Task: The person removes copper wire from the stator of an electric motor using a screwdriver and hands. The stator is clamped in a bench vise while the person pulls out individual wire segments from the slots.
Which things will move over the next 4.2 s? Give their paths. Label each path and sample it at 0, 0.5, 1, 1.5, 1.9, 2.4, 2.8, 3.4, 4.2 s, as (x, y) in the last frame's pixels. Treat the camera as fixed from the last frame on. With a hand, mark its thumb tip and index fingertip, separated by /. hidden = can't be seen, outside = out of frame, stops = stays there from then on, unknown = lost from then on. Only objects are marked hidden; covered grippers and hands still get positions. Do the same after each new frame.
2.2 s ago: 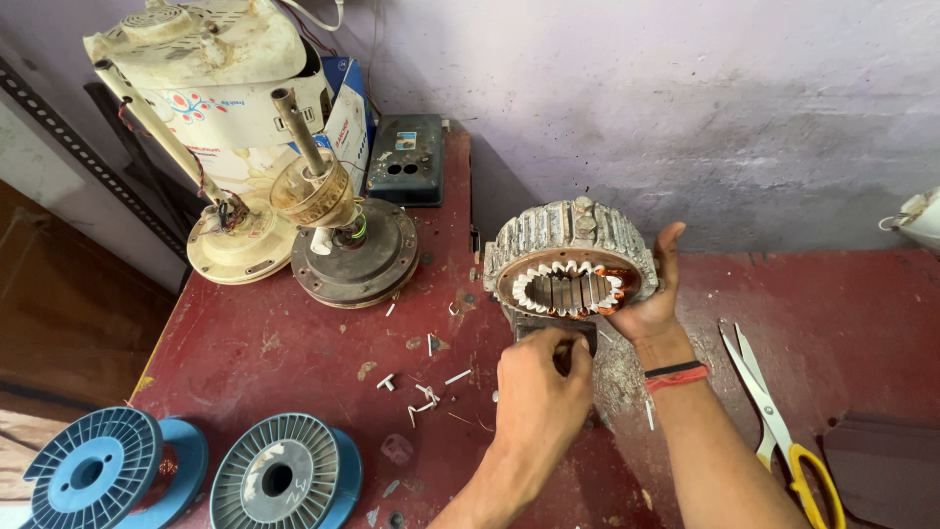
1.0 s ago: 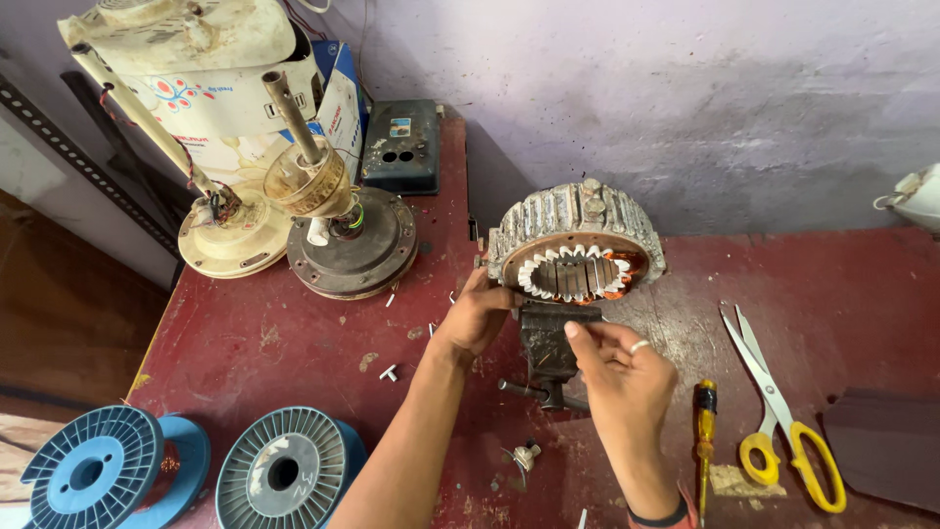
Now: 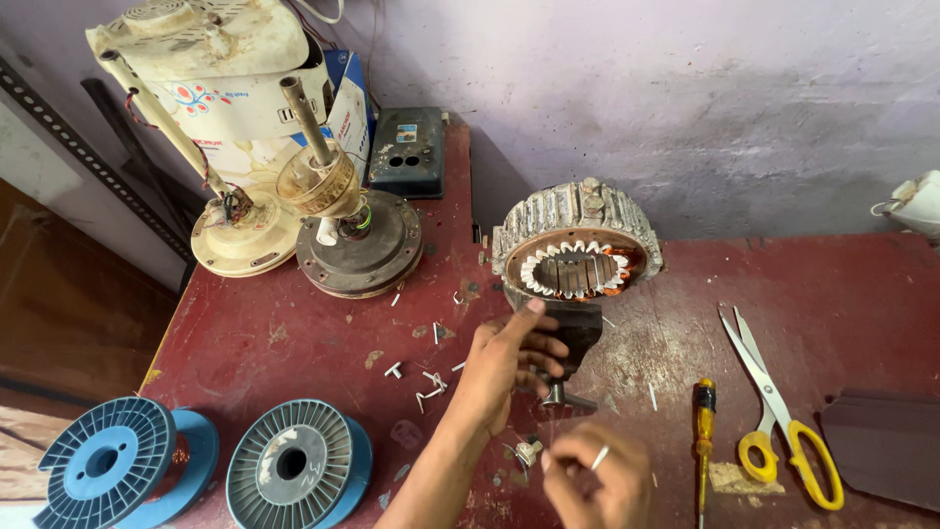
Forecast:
thin copper wire strand: (555, 397) (573, 332) (576, 301) (579, 299) (587, 320) (582, 372) (584, 368) (569, 324) hidden
left hand: (533, 307)/(553, 331) (559, 362)/(568, 355) (555, 434)/(548, 375) (562, 306)/(560, 253) (562, 315)/(559, 264) stops
right hand: (552, 460)/(556, 468) (622, 380)/(594, 388) (583, 318)/(592, 328) (583, 309)/(583, 312) (587, 354)/(582, 359) (610, 461)/(642, 411) (586, 309)/(587, 252) (584, 306)/(583, 257) (612, 290)/(621, 219)

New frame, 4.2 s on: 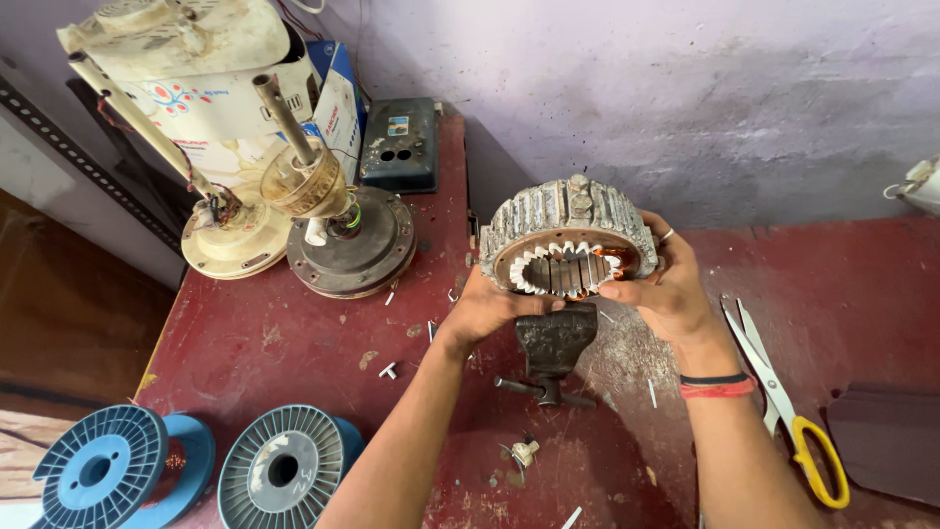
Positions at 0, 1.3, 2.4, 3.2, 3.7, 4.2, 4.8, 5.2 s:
yellow-handled screwdriver: hidden (738, 459) (604, 422) (605, 394) (607, 405) (809, 393) (761, 148) (586, 111)
right hand: (606, 287)/(615, 211) (683, 418)/(696, 404) (582, 390)/(600, 386) (585, 363)/(597, 359) (585, 365)/(597, 364) (808, 386)/(816, 368) (795, 157)/(789, 141) (572, 153)/(571, 161)

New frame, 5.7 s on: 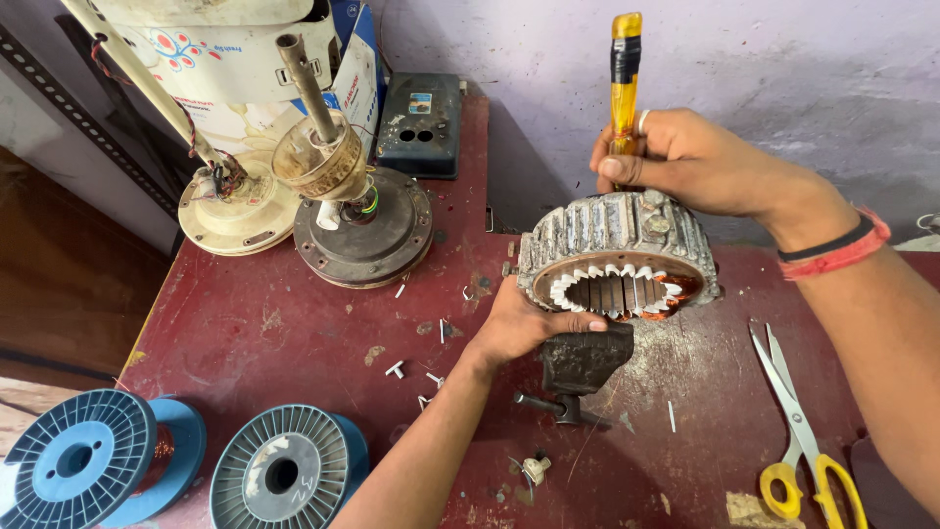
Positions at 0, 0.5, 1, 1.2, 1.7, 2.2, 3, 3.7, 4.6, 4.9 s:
yellow-handled screwdriver: (623, 121) (608, 127) (600, 134) (612, 124) (653, 119) (652, 112) (663, 131) (607, 168) (627, 172) (616, 177)
right hand: (606, 168)/(597, 178) (594, 177)/(588, 189) (589, 184)/(588, 192) (599, 173)/(595, 180) (632, 160)/(619, 166) (627, 159)/(617, 165) (635, 163)/(633, 179) (605, 184)/(604, 198) (623, 195)/(594, 191) (636, 202)/(617, 199)

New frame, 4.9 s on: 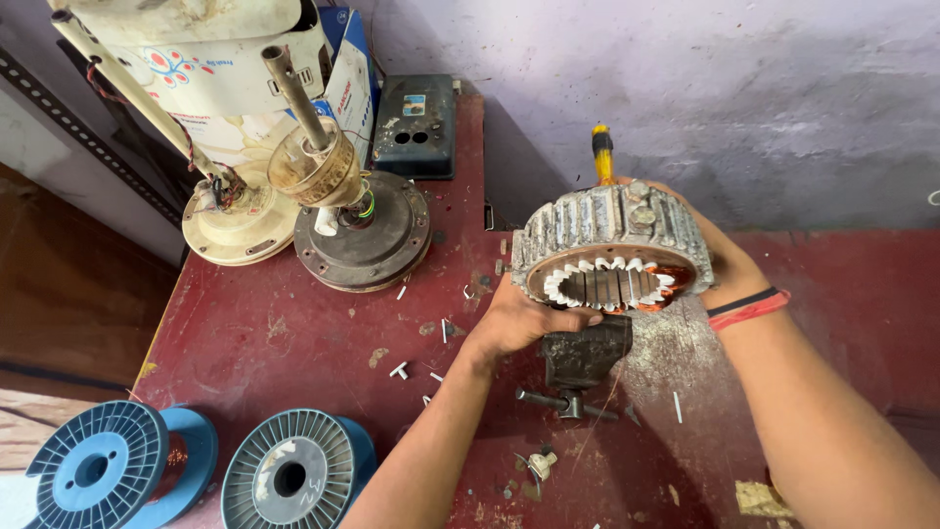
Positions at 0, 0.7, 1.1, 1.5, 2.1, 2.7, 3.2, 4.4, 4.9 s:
yellow-handled screwdriver: (605, 166) (872, 405) (675, 469) (658, 460) (633, 448) (631, 432) (633, 414) (610, 452) (586, 414)
right hand: (626, 190)/(608, 188) (809, 369)/(852, 388) (637, 393)/(653, 397) (624, 394)/(634, 392) (610, 386)/(619, 387) (609, 376)/(618, 374) (613, 347)/(621, 350) (586, 380)/(597, 372) (575, 338)/(584, 327)

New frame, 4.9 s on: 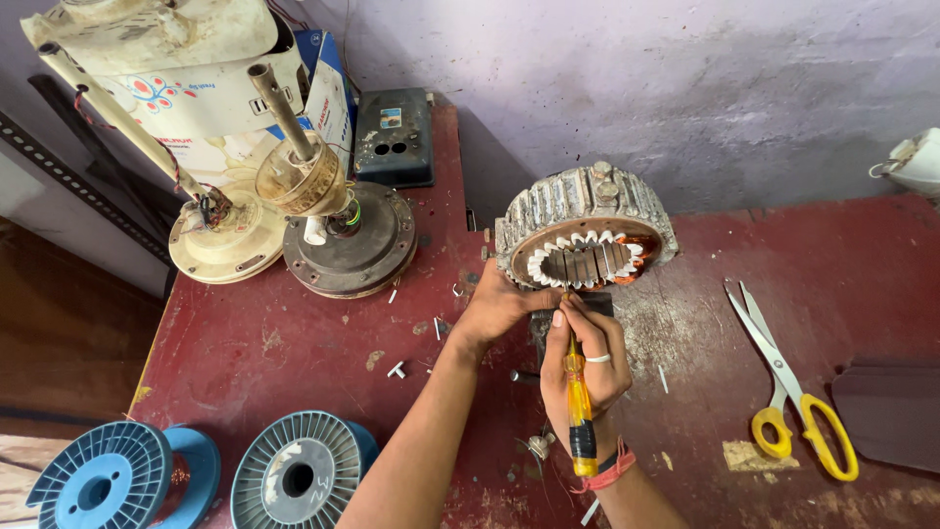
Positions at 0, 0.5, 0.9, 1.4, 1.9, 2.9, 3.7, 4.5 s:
yellow-handled screwdriver: (576, 378) (584, 387) (668, 436) (656, 423) (642, 416) stops
thin copper wire strand: hidden hidden hidden hidden (601, 360) hidden hidden (605, 396)
left hand: (564, 296)/(560, 246) (562, 300)/(561, 254) (567, 303)/(567, 253) (569, 299)/(565, 245) (578, 300)/(570, 241) (585, 303)/(575, 247) (574, 309)/(568, 260) (598, 372)/(600, 340)
right hand: (560, 312)/(567, 301) (566, 321)/(569, 313) (646, 390)/(638, 380) (632, 425)/(650, 423) (647, 293)/(630, 218) (600, 297)/(599, 242) (600, 301)/(592, 258) (608, 381)/(618, 374)

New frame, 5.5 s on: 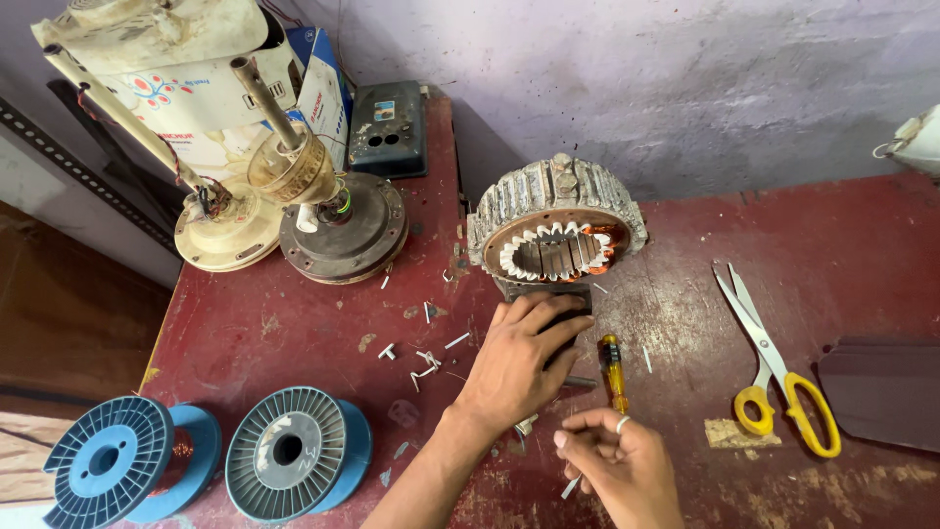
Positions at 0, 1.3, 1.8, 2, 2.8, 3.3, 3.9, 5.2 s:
thin copper wire strand: (567, 408) (547, 280) (537, 264) (538, 259) (546, 258) (542, 255) (552, 269) (556, 286)
left hand: (573, 352)/(589, 318) (538, 298)/(537, 296) (439, 183)/(514, 207) (470, 170)/(536, 217) (485, 171)/(519, 197) (500, 165)/(531, 200) (513, 182)/(529, 206) (487, 178)/(501, 202)
right hand: (559, 437)/(563, 431) (555, 266)/(565, 256) (548, 261)/(558, 253) (549, 257)/(560, 247) (553, 275)/(562, 274) (549, 256)/(556, 251) (560, 290)/(570, 285) (548, 307)/(552, 292)

